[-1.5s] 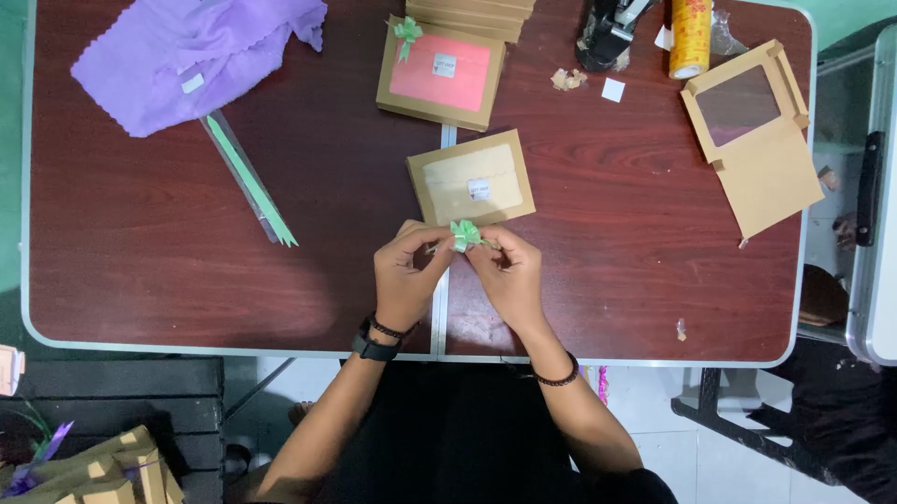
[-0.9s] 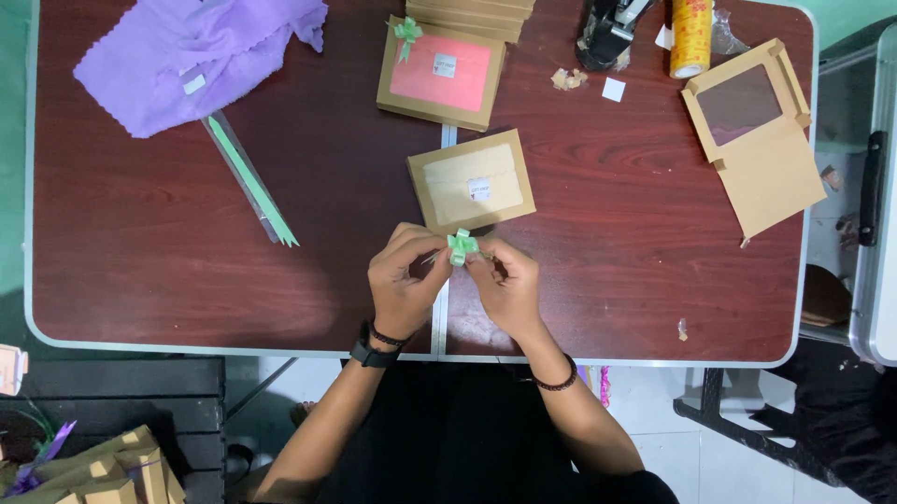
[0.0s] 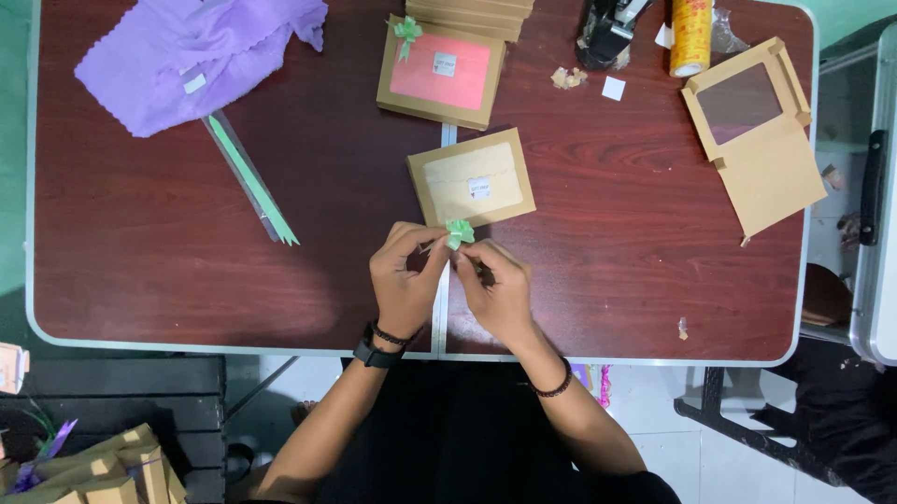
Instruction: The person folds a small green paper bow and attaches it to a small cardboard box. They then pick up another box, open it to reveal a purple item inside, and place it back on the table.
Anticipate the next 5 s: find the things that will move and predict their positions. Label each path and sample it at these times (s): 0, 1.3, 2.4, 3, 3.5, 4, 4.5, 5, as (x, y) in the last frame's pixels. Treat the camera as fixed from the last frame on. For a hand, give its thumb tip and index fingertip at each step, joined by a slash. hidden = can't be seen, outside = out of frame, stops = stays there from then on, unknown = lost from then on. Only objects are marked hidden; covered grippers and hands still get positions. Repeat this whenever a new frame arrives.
small green ribbon bow: (460, 234) (471, 263) (465, 238) (456, 235) (454, 244) (454, 244) (452, 244) (415, 220)
left hand: (449, 234)/(450, 235) (460, 264)/(463, 269) (453, 240)/(455, 235) (447, 239)/(450, 239) (449, 252)/(447, 248) (448, 249)/(450, 241) (449, 248)/(449, 243) (409, 222)/(414, 221)
right hand: (462, 250)/(454, 259) (489, 276)/(457, 253) (454, 251)/(453, 252) (464, 252)/(458, 257) (460, 253)/(455, 255) (459, 250)/(451, 250) (457, 252)/(448, 256) (496, 253)/(484, 252)

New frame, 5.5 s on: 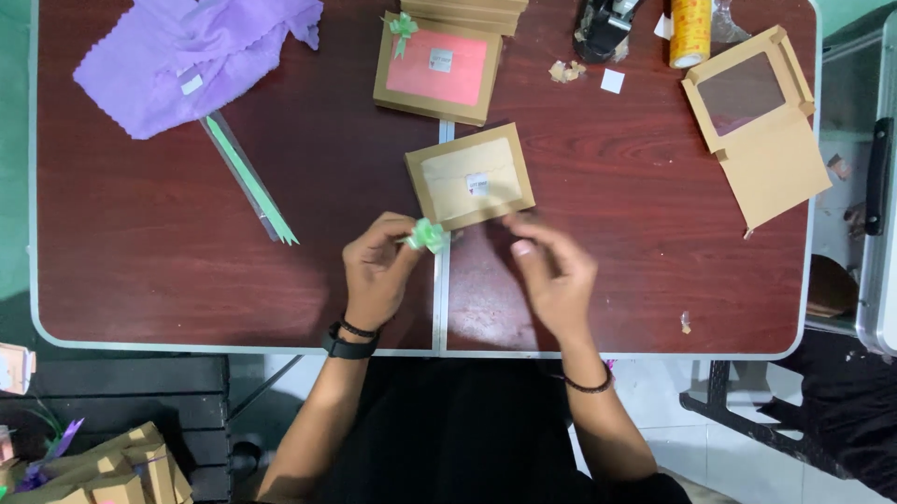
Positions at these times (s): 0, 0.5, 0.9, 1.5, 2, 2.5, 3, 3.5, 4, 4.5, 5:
small green ribbon bow: (428, 235) (450, 260) (448, 250) (448, 245) (447, 252) (443, 252) (452, 248) (438, 234) (441, 236) (455, 259) (458, 274)
left hand: (425, 235)/(425, 233) (445, 259)/(447, 253) (441, 250)/(443, 242) (442, 247)/(442, 238) (448, 266)/(443, 253) (440, 264)/(444, 250) (448, 251)/(447, 243) (436, 237)/(438, 231) (430, 239)/(435, 234) (446, 265)/(452, 260) (454, 277)/(458, 268)
right hand: (513, 241)/(511, 226) (456, 269)/(450, 241) (455, 253)/(449, 248) (455, 244)/(449, 249) (453, 255)/(450, 260) (449, 258)/(448, 262) (457, 254)/(454, 256) (446, 255)/(439, 257) (446, 269)/(447, 274) (446, 285)/(451, 288) (464, 295)/(441, 264)

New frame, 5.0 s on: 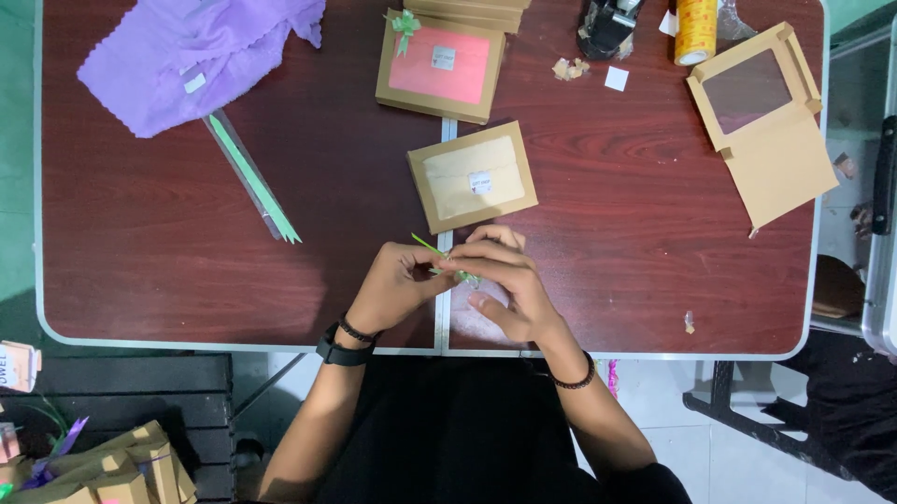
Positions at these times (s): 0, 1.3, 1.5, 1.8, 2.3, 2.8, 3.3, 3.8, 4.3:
small green ribbon bow: (462, 274) (463, 261) (461, 257) (455, 249) (453, 246) (452, 239) (431, 221) (404, 210) (448, 233)
left hand: (459, 277)/(462, 268) (452, 261)/(458, 256) (450, 258)/(455, 254) (443, 249)/(447, 247) (448, 251)/(451, 249) (448, 243)/(448, 243) (430, 227)/(432, 230) (404, 214)/(407, 219) (448, 241)/(445, 236)
right hand: (468, 296)/(445, 264) (463, 270)/(454, 253) (457, 266)/(456, 258) (449, 268)/(453, 265) (446, 269)/(449, 229) (457, 258)/(449, 234) (463, 248)/(455, 254) (479, 247)/(471, 253) (457, 251)/(456, 223)

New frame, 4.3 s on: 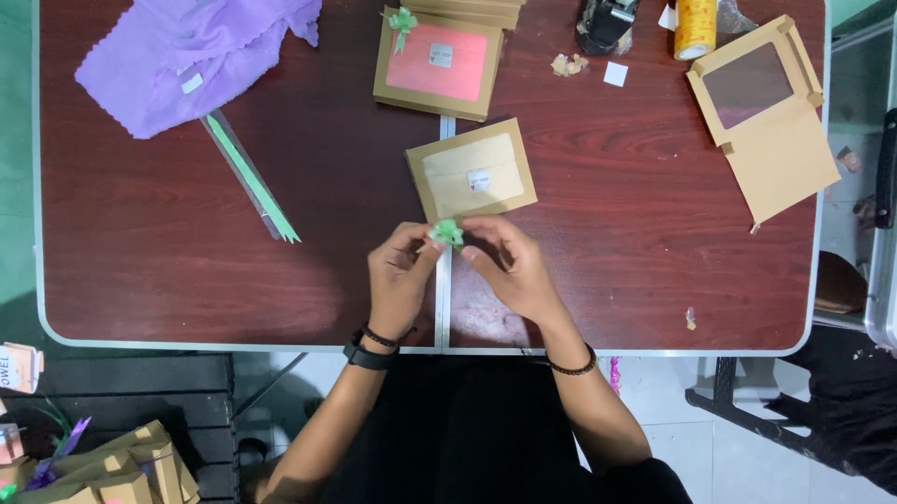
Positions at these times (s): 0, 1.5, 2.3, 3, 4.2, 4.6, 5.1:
small green ribbon bow: (446, 232) (451, 239) (450, 237) (452, 249) (442, 254) (441, 253) (449, 253)
left hand: (445, 240)/(442, 235) (448, 242)/(445, 239) (449, 242)/(445, 237) (443, 251)/(445, 245) (441, 255)/(447, 253) (440, 253)/(447, 249) (445, 253)/(452, 255)
right hand: (454, 250)/(453, 222) (458, 247)/(455, 240) (460, 249)/(457, 243) (464, 247)/(463, 239) (448, 263)/(455, 250) (449, 261)/(450, 257) (450, 263)/(458, 242)

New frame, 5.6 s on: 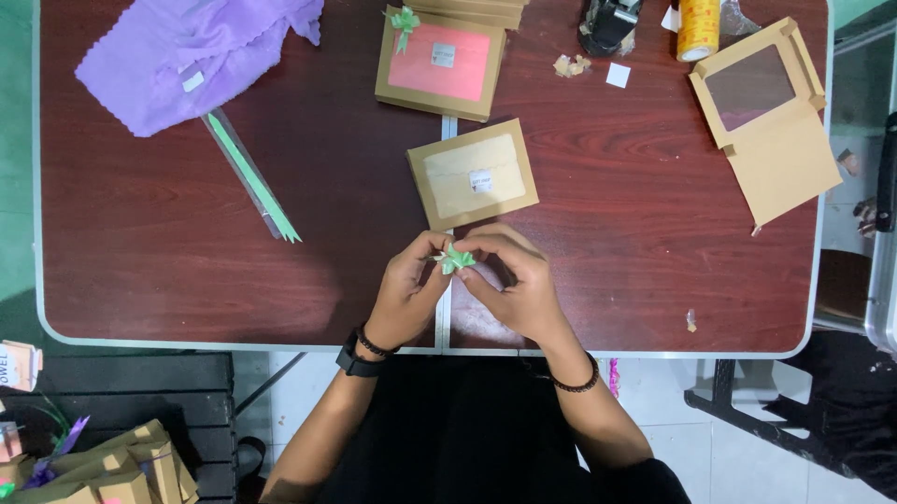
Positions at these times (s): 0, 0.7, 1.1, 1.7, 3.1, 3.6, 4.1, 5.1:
small green ribbon bow: (455, 259) (442, 243) (441, 234) (444, 228) (469, 268) (472, 264) (469, 255) (447, 233)
left hand: (452, 258)/(459, 258) (441, 245)/(444, 242) (439, 239)/(443, 233) (436, 229)/(438, 227) (457, 268)/(456, 273) (461, 267)/(463, 267) (456, 256)/(461, 253) (433, 236)/(438, 235)
right hand: (453, 267)/(452, 243) (452, 260)/(454, 247) (450, 257)/(451, 253) (454, 261)/(451, 258) (482, 286)/(451, 268) (488, 274)/(460, 249) (470, 256)/(463, 244) (457, 253)/(450, 254)

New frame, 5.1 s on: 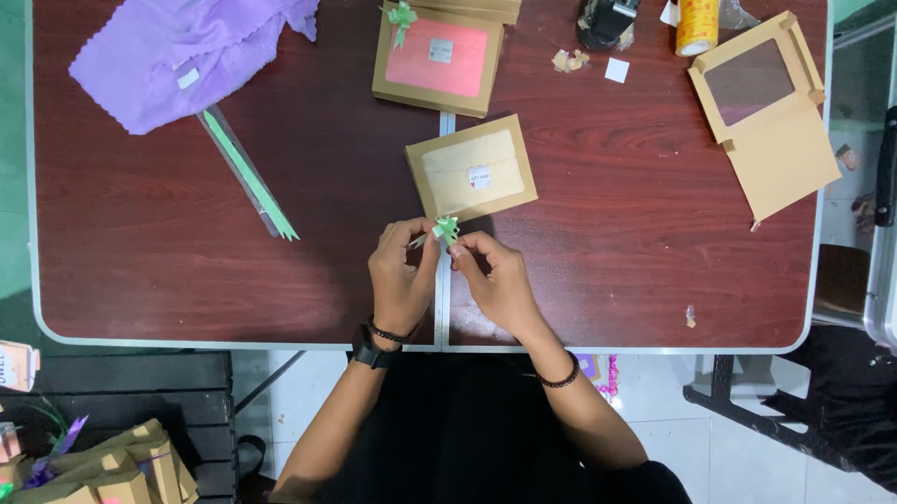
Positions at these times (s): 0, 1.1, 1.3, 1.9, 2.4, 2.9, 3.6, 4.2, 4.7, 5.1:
small green ribbon bow: (446, 230) (453, 260) (459, 262) (452, 258) (462, 264) (469, 262) (463, 240) (447, 232) (453, 237) (459, 238)
left hand: (432, 232)/(437, 232) (451, 254)/(453, 256) (453, 259)/(455, 261) (455, 256)/(458, 260) (458, 264)/(459, 272) (459, 263)/(462, 265) (450, 241)/(452, 238) (436, 234)/(439, 235) (440, 241)/(447, 240) (450, 243)/(452, 242)
right hand: (456, 249)/(449, 250) (462, 265)/(450, 266) (469, 272)/(446, 259) (479, 280)/(443, 261) (477, 265)/(449, 262) (488, 274)/(456, 251) (457, 248)/(453, 247) (451, 250)/(446, 251) (455, 254)/(453, 246) (462, 251)/(459, 246)

